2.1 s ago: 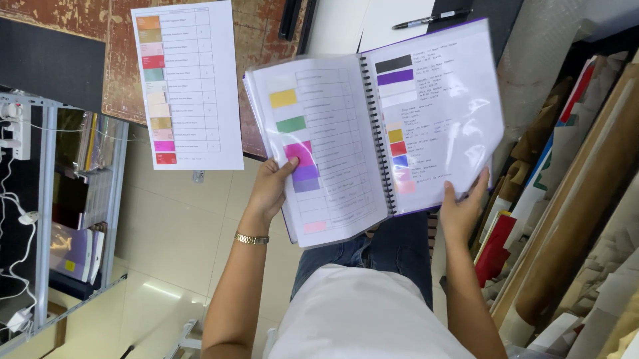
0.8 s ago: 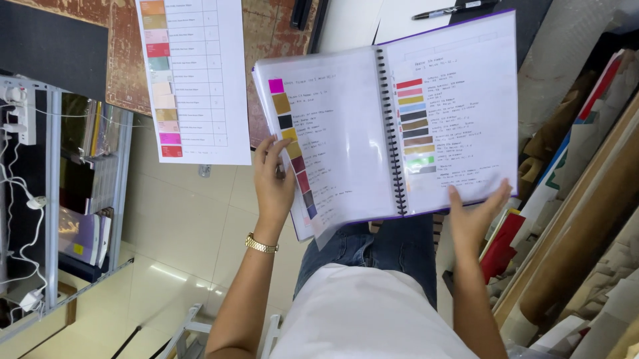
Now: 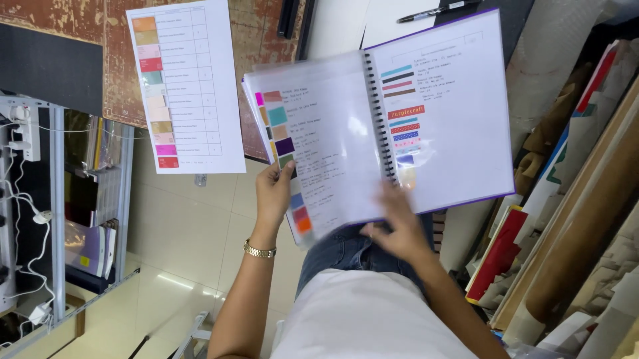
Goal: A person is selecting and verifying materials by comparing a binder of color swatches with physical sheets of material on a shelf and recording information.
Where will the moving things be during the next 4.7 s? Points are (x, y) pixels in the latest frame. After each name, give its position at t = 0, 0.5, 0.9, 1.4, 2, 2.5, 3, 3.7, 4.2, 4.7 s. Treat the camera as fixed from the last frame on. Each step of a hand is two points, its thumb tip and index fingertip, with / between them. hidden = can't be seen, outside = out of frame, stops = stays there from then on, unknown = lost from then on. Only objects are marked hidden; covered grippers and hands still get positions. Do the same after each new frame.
left hand: (293, 160)/(299, 164) (289, 165)/(294, 154) (284, 170)/(279, 152) (295, 162)/(297, 167) (281, 159)/(289, 164) (293, 162)/(287, 151) (285, 163)/(285, 146) (282, 161)/(287, 152) stops
right hand: (370, 228)/(382, 196) (447, 188)/(479, 173) (436, 190)/(467, 171) (447, 182)/(492, 167) (445, 187)/(493, 173) (444, 177)/(504, 167) (391, 231)/(407, 189) (392, 226)/(410, 188) (439, 190)/(477, 167) (449, 173)/(504, 162)

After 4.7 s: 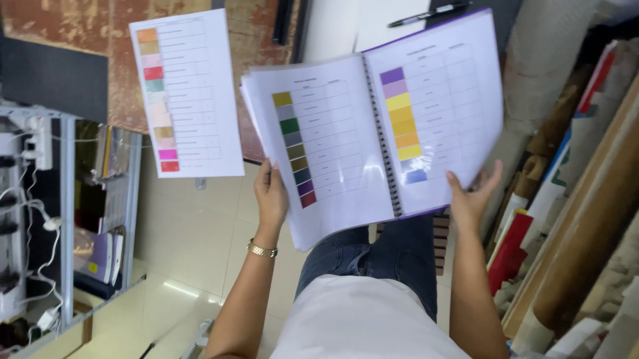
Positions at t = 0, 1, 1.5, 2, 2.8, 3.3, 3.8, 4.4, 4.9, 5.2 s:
left hand: (275, 166)/(280, 153) (294, 190)/(262, 183) (303, 192)/(290, 186) (445, 164)/(445, 159) (298, 186)/(275, 175) (408, 192)/(396, 160) (289, 181)/(273, 170) (338, 170)/(319, 156) (335, 176)/(316, 171) (344, 188)/(335, 180)
right hand: (445, 172)/(499, 160) (490, 108)/(492, 96) (484, 136)/(486, 116) (502, 135)/(509, 117) (497, 139)/(499, 134) (522, 123)/(506, 130) (511, 123)/(489, 120) (500, 137)/(503, 128) (502, 134)/(503, 128) (495, 138)/(500, 129)

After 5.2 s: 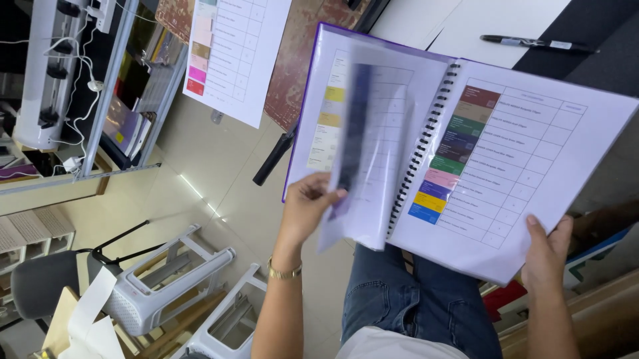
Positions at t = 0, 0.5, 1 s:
left hand: (344, 193)/(340, 180) (525, 276)/(521, 231) (296, 192)/(285, 179)
right hand: (532, 217)/(545, 209) (532, 223)/(571, 209) (547, 222)/(555, 217)

